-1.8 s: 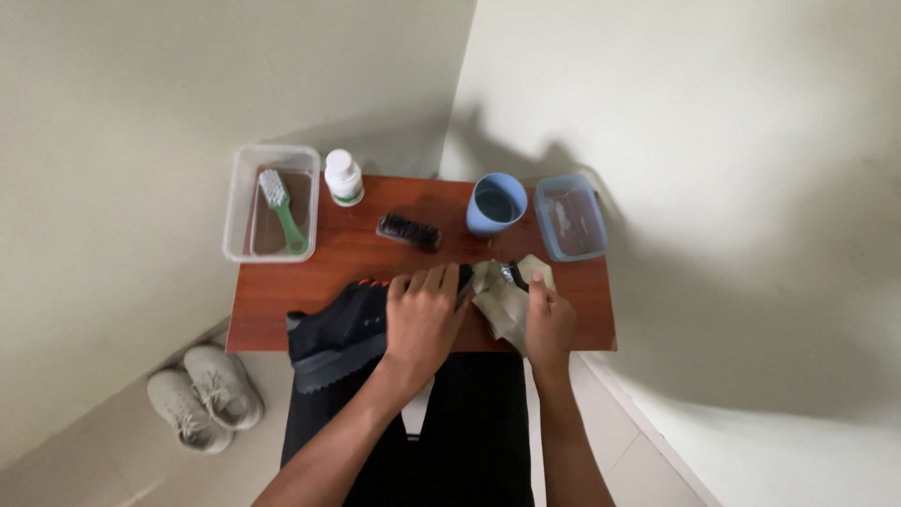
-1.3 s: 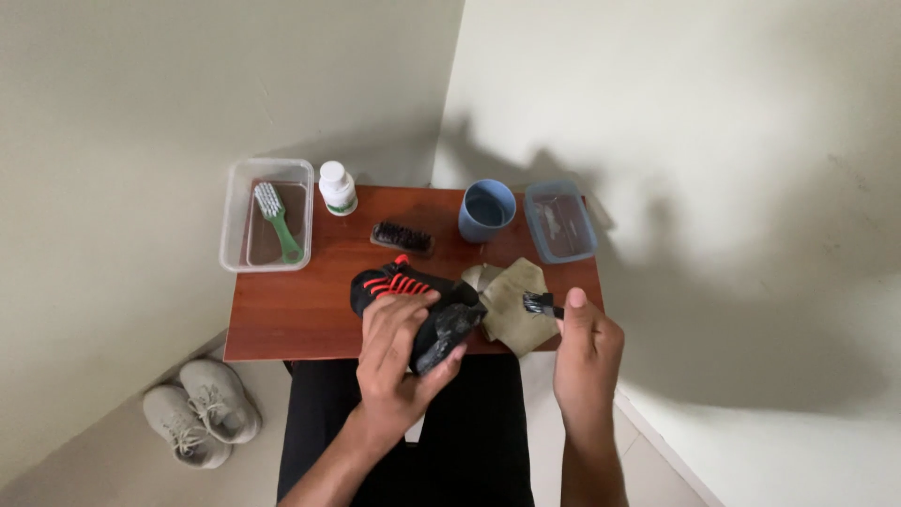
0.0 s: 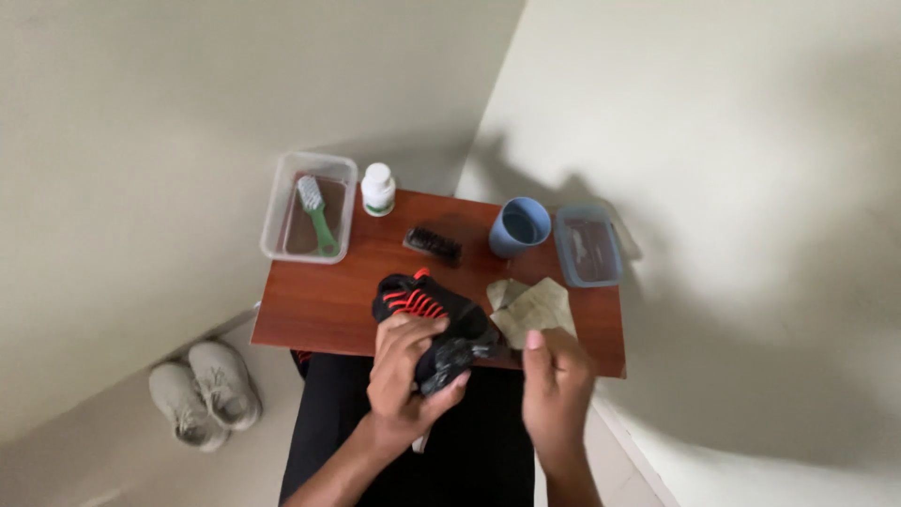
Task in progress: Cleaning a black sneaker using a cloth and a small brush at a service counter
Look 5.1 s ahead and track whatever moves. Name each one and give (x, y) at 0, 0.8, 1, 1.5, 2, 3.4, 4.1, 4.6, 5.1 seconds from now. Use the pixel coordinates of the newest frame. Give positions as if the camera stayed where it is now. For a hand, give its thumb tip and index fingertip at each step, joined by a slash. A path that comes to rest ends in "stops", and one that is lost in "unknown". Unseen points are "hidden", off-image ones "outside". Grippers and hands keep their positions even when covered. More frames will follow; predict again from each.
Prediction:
black sneaker with red laces: (434, 324) (420, 322) (425, 323) (423, 340) (425, 342) (428, 290) (426, 293) (420, 285) (426, 277)
small black toothbrush: (518, 355) (509, 349) (512, 353) (489, 383) (498, 393) (490, 311) (526, 267) (509, 268) (515, 262)
left hand: (468, 372)/(435, 349) (449, 376)/(409, 348) (452, 383)/(416, 359) (431, 414)/(396, 375) (428, 427)/(394, 381) (470, 307)/(429, 271) (474, 300)/(433, 273) (473, 288)/(428, 260) (485, 277)/(446, 249)
right hand: (536, 334)/(542, 375) (528, 332)/(532, 374) (542, 343)/(514, 358) (506, 353)/(513, 395) (516, 369)/(516, 405) (513, 291)/(520, 332) (549, 248)/(557, 300) (540, 245)/(543, 307) (547, 241)/(556, 298)

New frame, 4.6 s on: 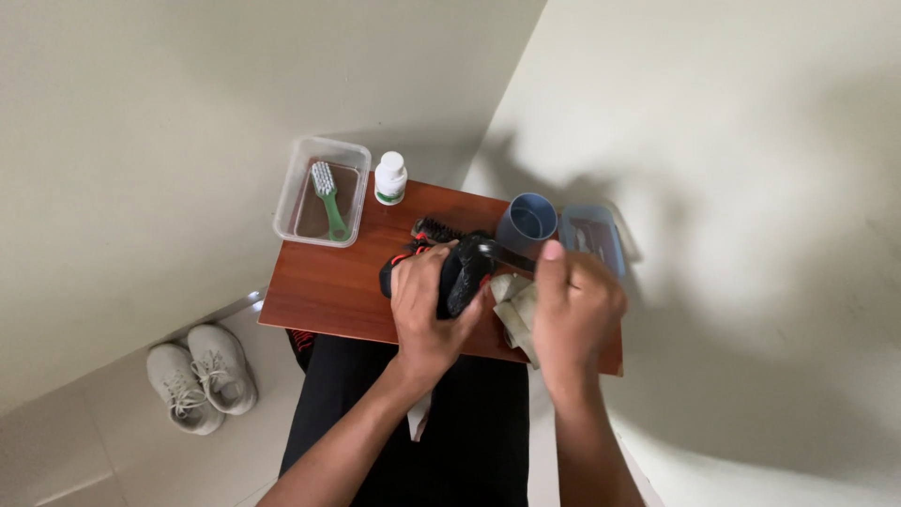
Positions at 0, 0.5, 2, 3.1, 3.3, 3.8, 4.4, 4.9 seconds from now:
black sneaker with red laces: (439, 275) (445, 268) (464, 260) (406, 304) stops
small black toothbrush: (527, 263) (532, 257) (547, 297) (537, 308) (521, 311) (506, 329) (519, 298) (515, 295)
left hand: (490, 281)/(449, 250) (502, 271)/(467, 241) (505, 270)/(494, 223) (456, 307)/(479, 267) (459, 326)/(477, 263) (462, 310)/(461, 268) stops
right hand: (559, 242)/(557, 303) (566, 238)/(570, 295) (572, 285)/(566, 325) (550, 298)/(548, 340) (533, 301)/(534, 345) (515, 319)/(526, 358) (530, 286)/(533, 319) (515, 278)/(528, 315)

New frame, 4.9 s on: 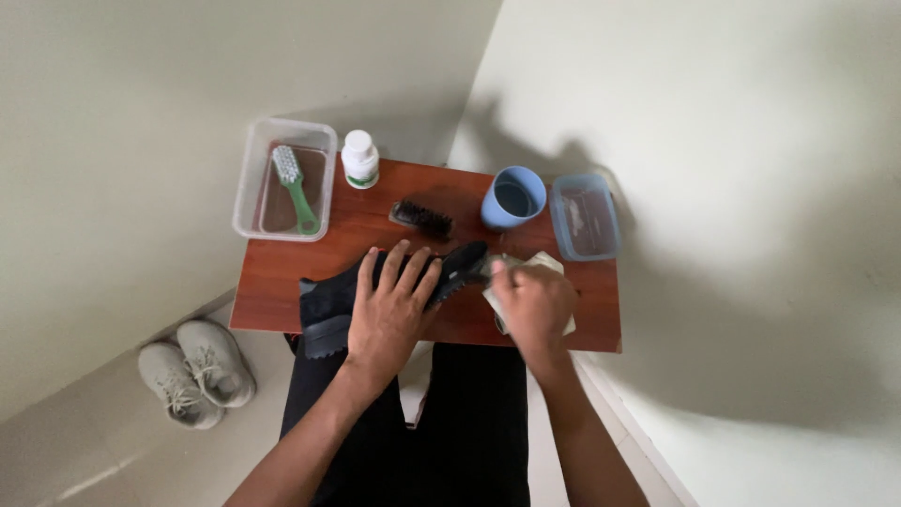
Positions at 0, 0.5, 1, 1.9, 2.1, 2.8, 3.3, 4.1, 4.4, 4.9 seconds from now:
black sneaker with red laces: (386, 294) (387, 297) (395, 290) (386, 295) (389, 297) (389, 295) (388, 299) (401, 290) stops
small black toothbrush: (500, 279) (526, 248) (559, 209) (531, 261) (513, 292) (517, 296) (516, 292) stops
left hand: (440, 300)/(437, 261) (486, 294)/(471, 244) (509, 255)/(501, 222) (464, 297)/(467, 259) (465, 310)/(469, 266) (460, 307)/(450, 263) (461, 306)/(449, 266) (485, 296)/(474, 263) (488, 291)/(474, 266) (491, 289)/(469, 270)
right hand: (498, 261)/(514, 298) (532, 245)/(548, 246) (549, 209)/(554, 203) (531, 259)/(526, 279) (499, 287)/(511, 292) (488, 292)/(514, 304) (504, 286)/(526, 303) (518, 287)/(528, 310) (509, 284)/(512, 308) (515, 284)/(515, 311)

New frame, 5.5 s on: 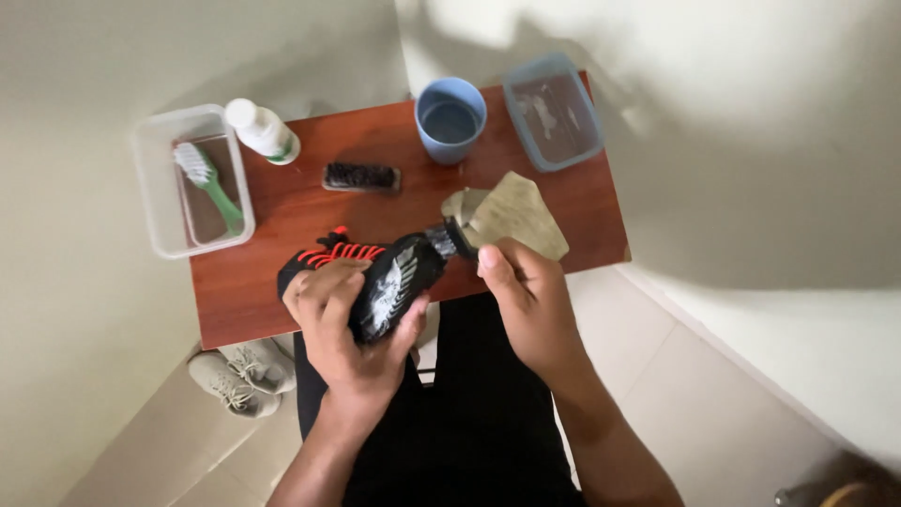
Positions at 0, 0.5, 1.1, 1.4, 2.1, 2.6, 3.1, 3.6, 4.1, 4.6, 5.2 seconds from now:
black sneaker with red laces: (363, 282) (337, 293) (345, 286) (337, 284) (331, 288) (318, 288) (326, 293) (327, 296) (335, 297) (333, 300) (330, 320)
small black toothbrush: (481, 259) (458, 311) (456, 317) (470, 302) (452, 317) (469, 334) (465, 312) (482, 301) (476, 282) (478, 296) (481, 311)
left hand: (425, 298)/(361, 274) (419, 312)/(359, 316) (420, 313)/(365, 315) (421, 311)/(363, 319) (417, 306)/(364, 314) (404, 303)/(358, 309) (418, 308)/(369, 313) (420, 306)/(374, 315) (427, 314)/(383, 318) (430, 314)/(379, 317) (387, 367)/(301, 356)
right hand: (488, 246)/(482, 285) (461, 317)/(478, 327) (454, 323)/(486, 339) (462, 319)/(495, 340) (447, 323)/(477, 341) (478, 347)/(487, 351) (477, 323)/(489, 332) (495, 314)/(547, 362) (480, 286)/(530, 323) (488, 304)/(558, 336) (482, 304)/(524, 344)

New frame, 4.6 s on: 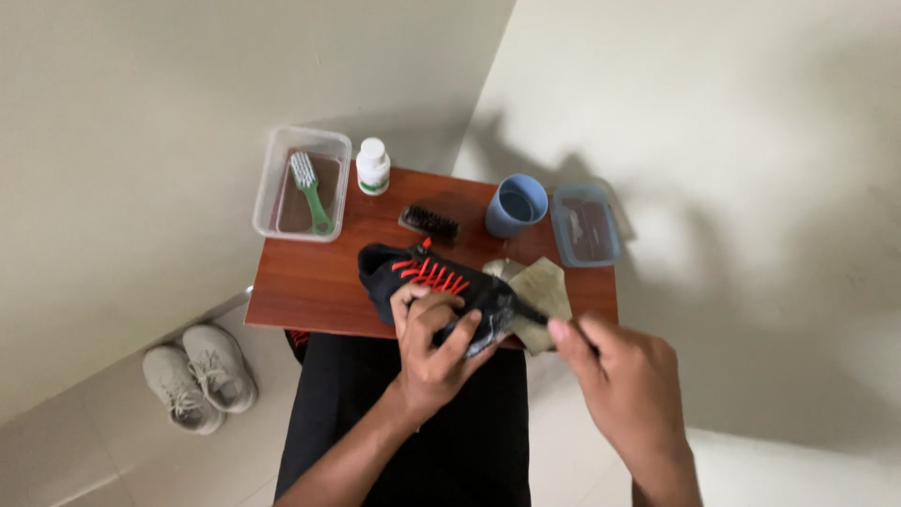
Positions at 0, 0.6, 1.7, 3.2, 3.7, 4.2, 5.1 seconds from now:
black sneaker with red laces: (438, 294) (441, 305) (416, 312) (426, 313) (414, 292) (387, 310) (381, 312)
small black toothbrush: (546, 323) (535, 339) (486, 344) (486, 355) (534, 332) (515, 283) (491, 273)
left hand: (502, 328)/(476, 314) (467, 355)/(423, 321) (406, 365)/(367, 319) (434, 370)/(397, 327) (446, 321)/(411, 287) (478, 302)/(472, 266) (479, 290)/(472, 257)
right hand: (555, 329)/(599, 367) (540, 333)/(563, 374) (490, 341)/(517, 373) (494, 355)/(509, 386) (540, 331)/(548, 367) (510, 300)/(507, 286) (494, 295)/(496, 265)

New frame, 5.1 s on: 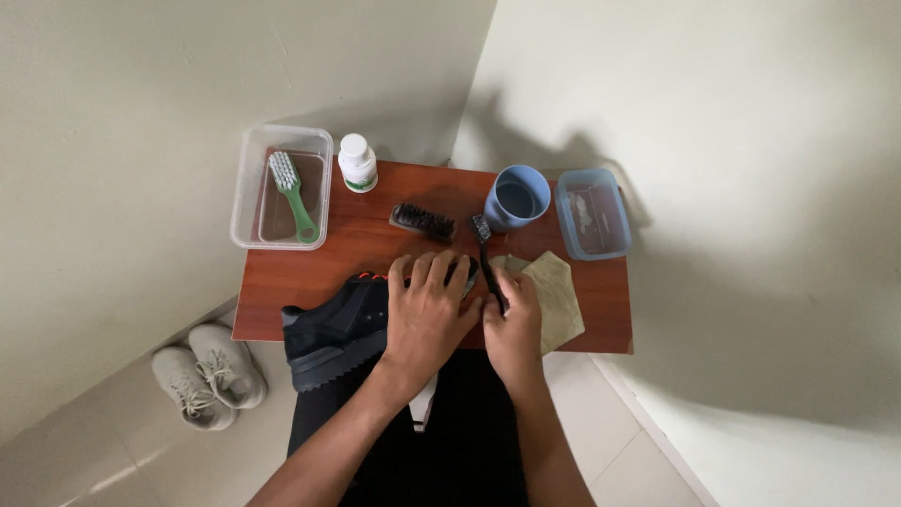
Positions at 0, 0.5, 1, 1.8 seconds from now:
small black toothbrush: (490, 273) (342, 271) (239, 241) (262, 205)
left hand: (476, 295)/(467, 260) (344, 294)/(345, 287) (242, 258)/(229, 284) (254, 250)/(257, 227)
right hand: (494, 297)/(495, 264) (361, 322)/(355, 288) (246, 335)/(255, 293) (287, 304)/(287, 286)

